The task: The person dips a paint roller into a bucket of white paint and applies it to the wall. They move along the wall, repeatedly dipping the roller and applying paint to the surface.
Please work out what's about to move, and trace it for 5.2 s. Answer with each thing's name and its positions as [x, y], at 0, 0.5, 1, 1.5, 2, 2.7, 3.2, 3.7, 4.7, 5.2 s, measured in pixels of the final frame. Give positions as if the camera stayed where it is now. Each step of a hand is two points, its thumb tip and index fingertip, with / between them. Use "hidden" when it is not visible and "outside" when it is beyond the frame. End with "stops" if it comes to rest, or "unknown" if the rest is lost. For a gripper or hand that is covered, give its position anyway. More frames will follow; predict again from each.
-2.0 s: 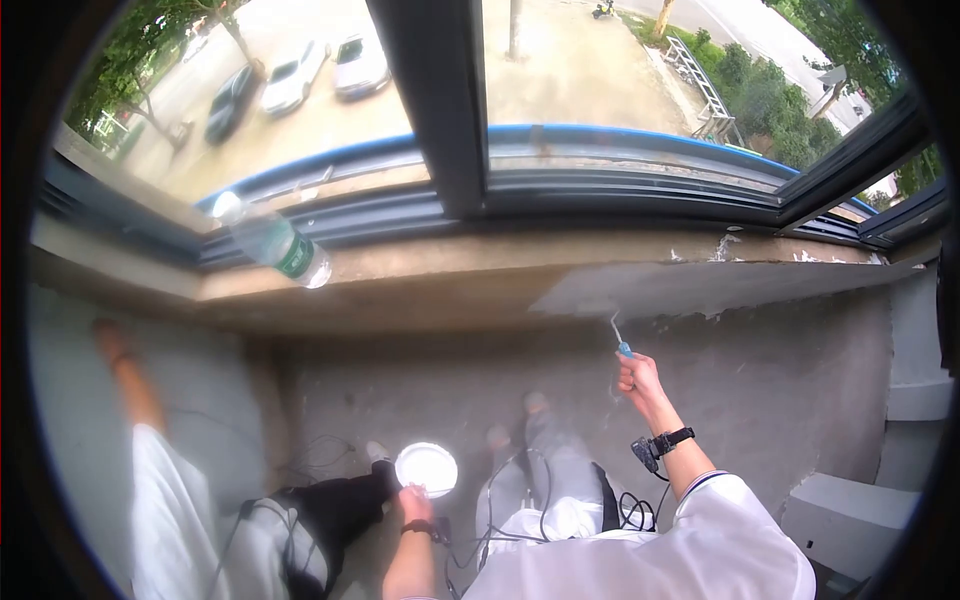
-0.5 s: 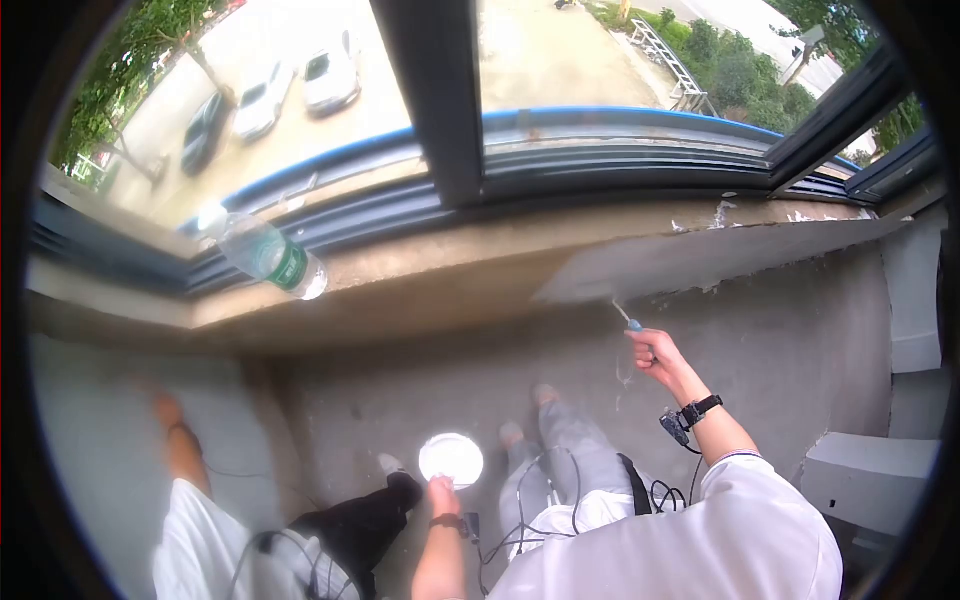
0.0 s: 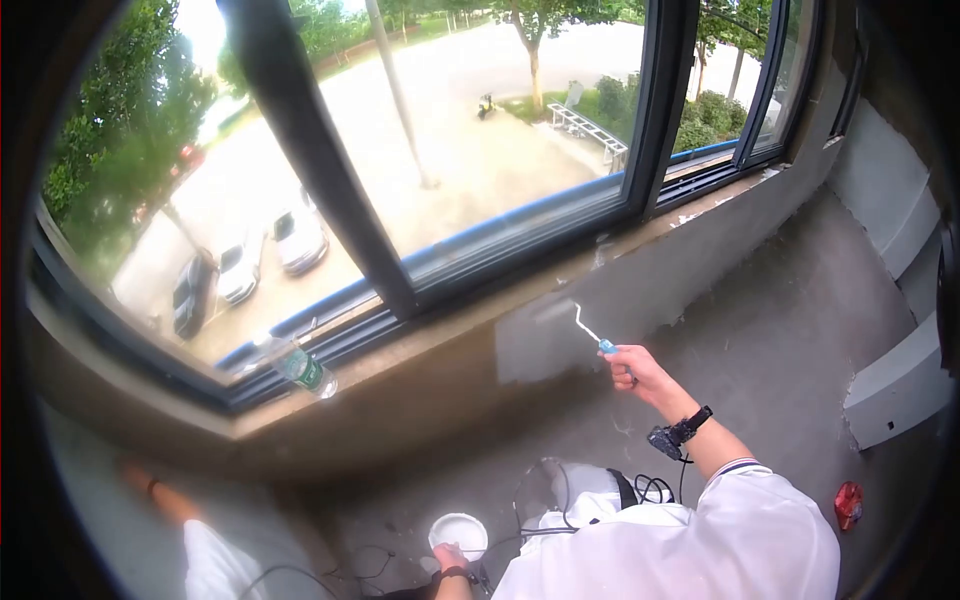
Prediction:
small paint roller with blue handle: [590, 331] [593, 322] [584, 324] [577, 337] [553, 342] [507, 382] [509, 383] [502, 365] [494, 372] [492, 384]
small white paint bucket: [458, 537] [461, 542] [464, 550] [470, 545] [471, 541] [477, 562] [471, 570] [469, 559] [465, 575] [472, 570]
left hand: [445, 544]/[444, 549] [436, 531]/[441, 538] [452, 540]/[458, 546] [463, 557]/[461, 562] [467, 553]/[466, 556] [476, 573]/[476, 576] [470, 580]/[469, 583] [461, 568]/[462, 566] [457, 583]/[461, 585] [461, 579]/[465, 582]
right hand: [608, 356]/[608, 358] [616, 354]/[618, 355] [606, 355]/[604, 354] [588, 361]/[592, 358] [590, 370]/[583, 368] [522, 393]/[524, 393] [521, 396]/[525, 397] [542, 387]/[533, 386] [525, 396]/[522, 393] [511, 402]/[509, 398]

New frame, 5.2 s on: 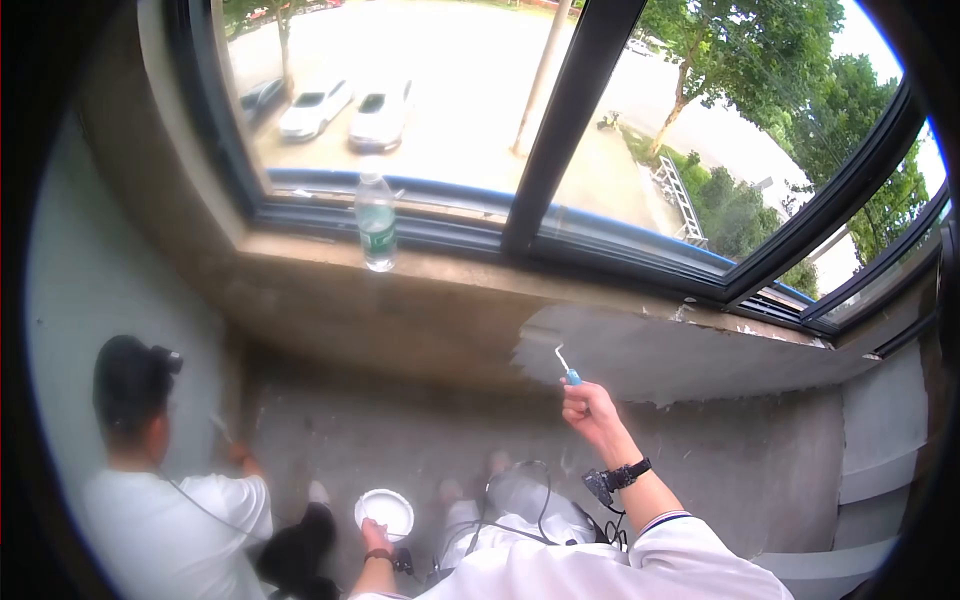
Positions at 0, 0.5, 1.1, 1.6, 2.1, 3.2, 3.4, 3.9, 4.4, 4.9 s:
small paint roller with blue handle: [562, 360] [572, 358] [585, 342] [550, 357] [514, 373] [519, 379] [536, 376] [542, 375] [537, 376] [633, 358]
small white paint bucket: [384, 514] [383, 515] [383, 517] [382, 527] [386, 520] [399, 480] [394, 495] [389, 507] [386, 501] [403, 489]
left hand: [368, 518]/[370, 522] [363, 516]/[367, 521] [361, 523]/[367, 527] [364, 535]/[367, 540] [378, 535]/[380, 538] [395, 500]/[399, 503] [388, 508]/[392, 511] [378, 522]/[383, 526] [380, 517]/[385, 522] [389, 495]/[393, 501]
right hand: [570, 386]/[569, 381] [579, 381]/[582, 382] [610, 382]/[599, 376] [554, 378]/[555, 377] [514, 382]/[520, 386] [528, 386]/[524, 388] [546, 381]/[541, 383] [553, 383]/[548, 386] [544, 379]/[541, 382] [656, 376]/[644, 375]

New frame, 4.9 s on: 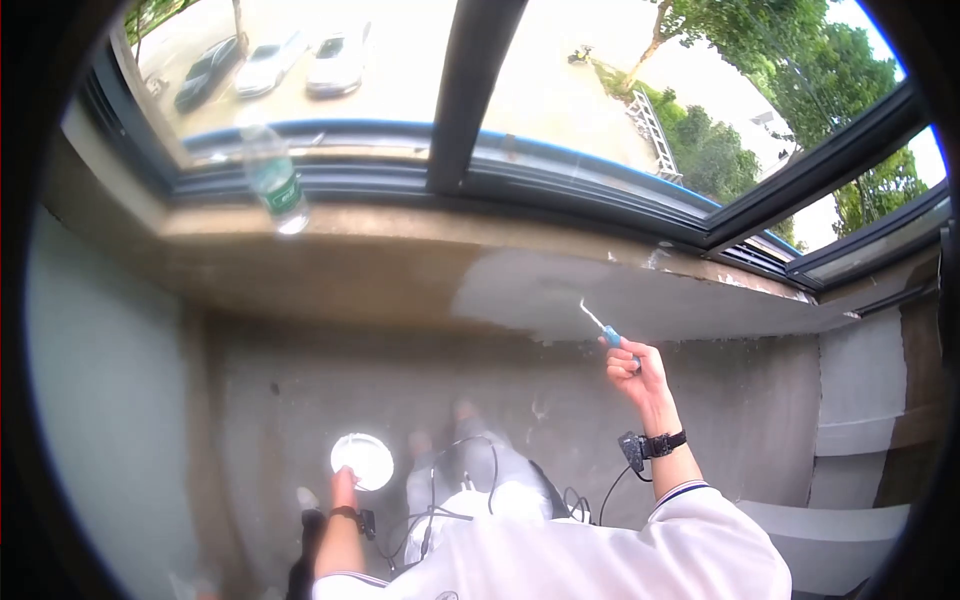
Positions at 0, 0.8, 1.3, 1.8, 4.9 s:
small paint roller with blue handle: [594, 318] [621, 327] [675, 321] [651, 326] hidden
small white paint bucket: [362, 460] [336, 478] [356, 507] [391, 490] hidden
left hand: [348, 469]/[353, 474] [316, 479]/[322, 480] [337, 517]/[339, 525] [358, 504]/[361, 516] unknown
right hand: [622, 340]/[608, 339] [612, 349]/[621, 357] [668, 356]/[675, 363] [641, 357]/[647, 360] unknown

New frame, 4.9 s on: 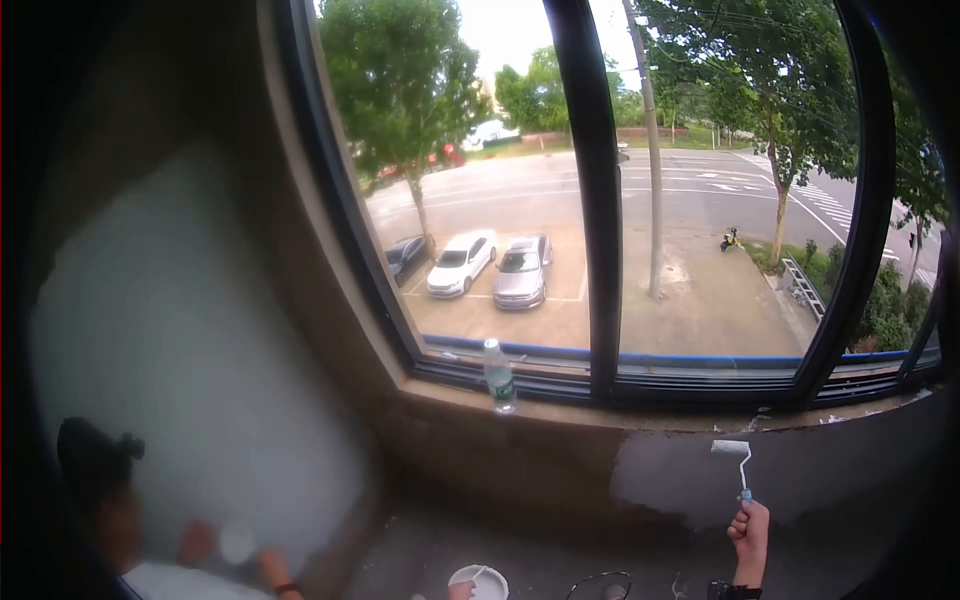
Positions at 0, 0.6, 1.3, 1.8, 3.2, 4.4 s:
small paint roller with blue handle: hidden [730, 480] [705, 464] [655, 462] [611, 463] [630, 466]

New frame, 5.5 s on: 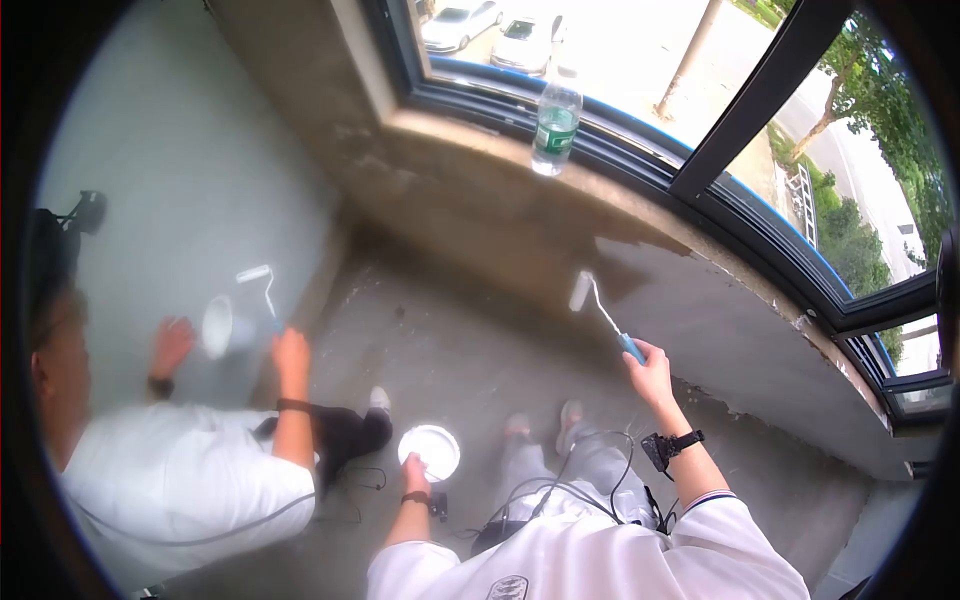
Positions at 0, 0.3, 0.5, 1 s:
small paint roller with blue handle: [605, 313] [551, 375] [527, 392] [558, 390]
small white paint bucket: [429, 451] [442, 426] [458, 402] [511, 364]
left hand: [416, 453]/[419, 457] [426, 431]/[429, 436] [439, 411]/[447, 413] [486, 374]/[502, 373]
right hand: [629, 355]/[633, 341] [596, 405]/[597, 396] [582, 413]/[578, 403] [579, 409]/[578, 402]

